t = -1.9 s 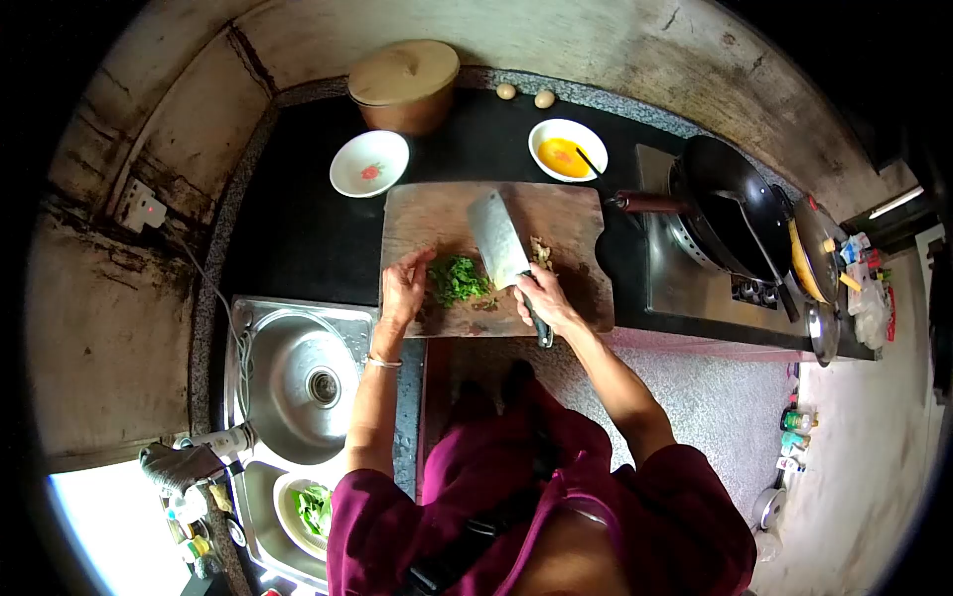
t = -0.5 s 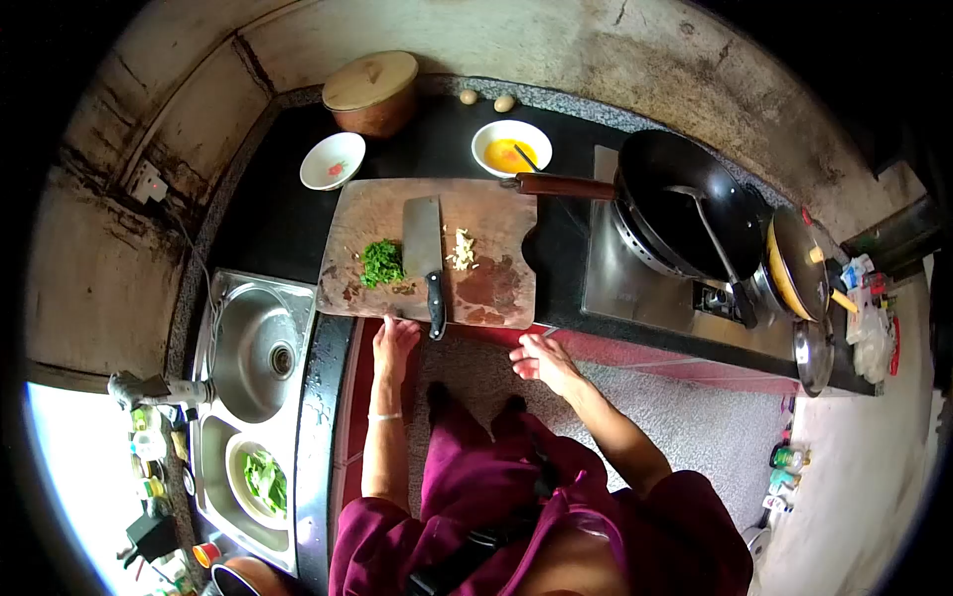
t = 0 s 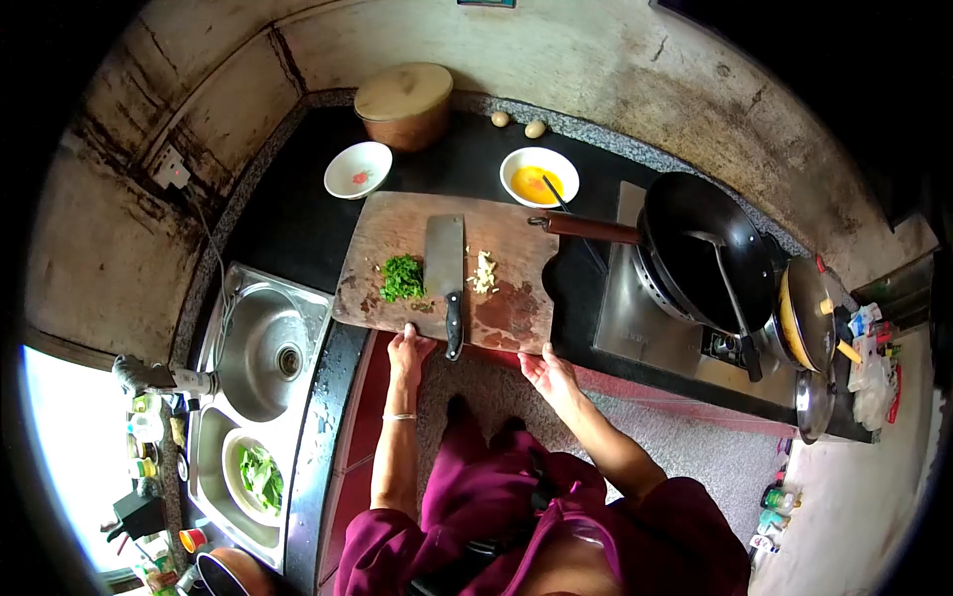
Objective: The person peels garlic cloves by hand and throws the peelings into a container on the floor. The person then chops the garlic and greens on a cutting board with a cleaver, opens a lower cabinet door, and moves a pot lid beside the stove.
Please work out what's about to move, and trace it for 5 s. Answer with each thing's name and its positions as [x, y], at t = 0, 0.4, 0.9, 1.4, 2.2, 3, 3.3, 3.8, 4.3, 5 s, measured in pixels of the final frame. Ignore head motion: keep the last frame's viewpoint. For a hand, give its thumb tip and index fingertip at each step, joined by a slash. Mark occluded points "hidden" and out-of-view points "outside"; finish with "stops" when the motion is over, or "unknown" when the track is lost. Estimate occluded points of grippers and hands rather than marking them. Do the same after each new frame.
wooden cutting board: [448, 271] [449, 265] [454, 256] [452, 252] [457, 243] stops
black chopsticks: [567, 212] [567, 212] [567, 212] [567, 212] [573, 192] [579, 198] [573, 190] [577, 184] [568, 175] [566, 183]
left hand: [408, 322]/[420, 330] [410, 317]/[422, 325] [412, 308]/[423, 317] [413, 303]/[425, 314] [416, 289]/[423, 305] [406, 339]/[410, 341] [410, 354]/[414, 356] stops
right hand: [549, 341]/[531, 349] [549, 336]/[529, 352] [552, 328]/[550, 347] [582, 241]/[586, 241] [584, 225]/[593, 223] [583, 229]/[593, 228] [584, 219]/[593, 219] [583, 218]/[592, 215] [582, 205]/[587, 205] [580, 214]/[590, 208]

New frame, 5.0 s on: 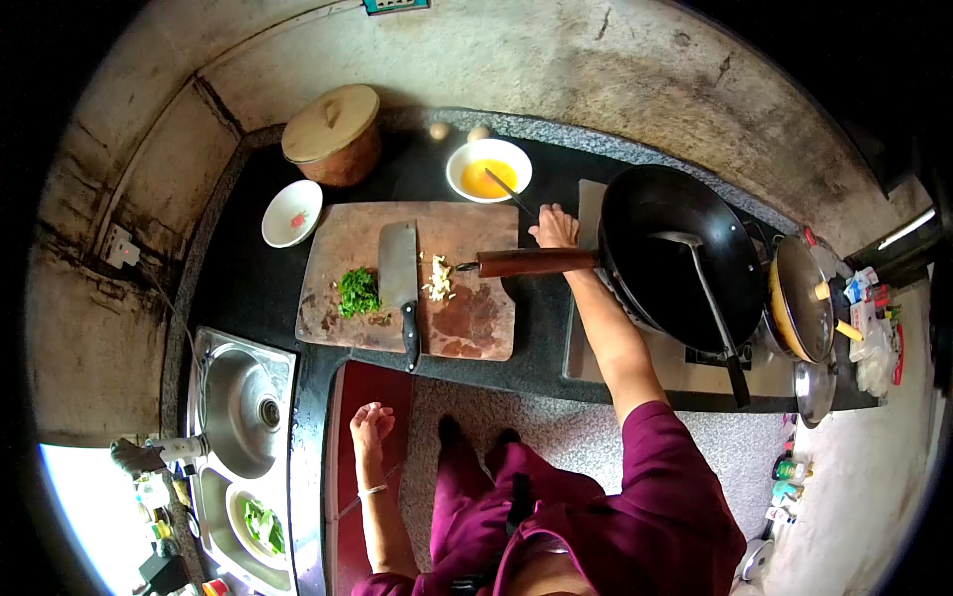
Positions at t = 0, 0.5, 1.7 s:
left hand: [374, 405]/[379, 404] [377, 405]/[380, 403] [449, 381]/[481, 376]
right hand: [535, 227]/[544, 219] [483, 319]/[486, 304] [549, 482]/[543, 478]

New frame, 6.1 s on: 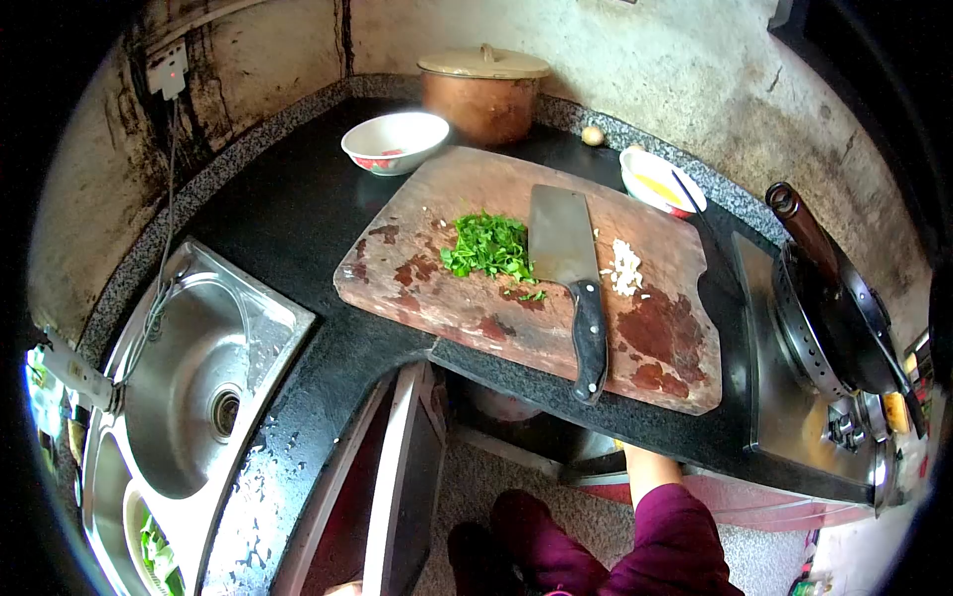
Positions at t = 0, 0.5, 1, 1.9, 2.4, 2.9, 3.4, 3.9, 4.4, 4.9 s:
red cabinet door: [410, 484] [409, 495] [422, 500] [532, 465] [559, 457] [562, 464] [562, 464] [562, 464] hidden hidden
left hand: outside/[353, 587] outside/[358, 588] outside [657, 506]/[669, 503] [702, 526]/[707, 528] outside outside [866, 544]/[865, 535] [894, 492]/[893, 485] [895, 489]/[894, 482]

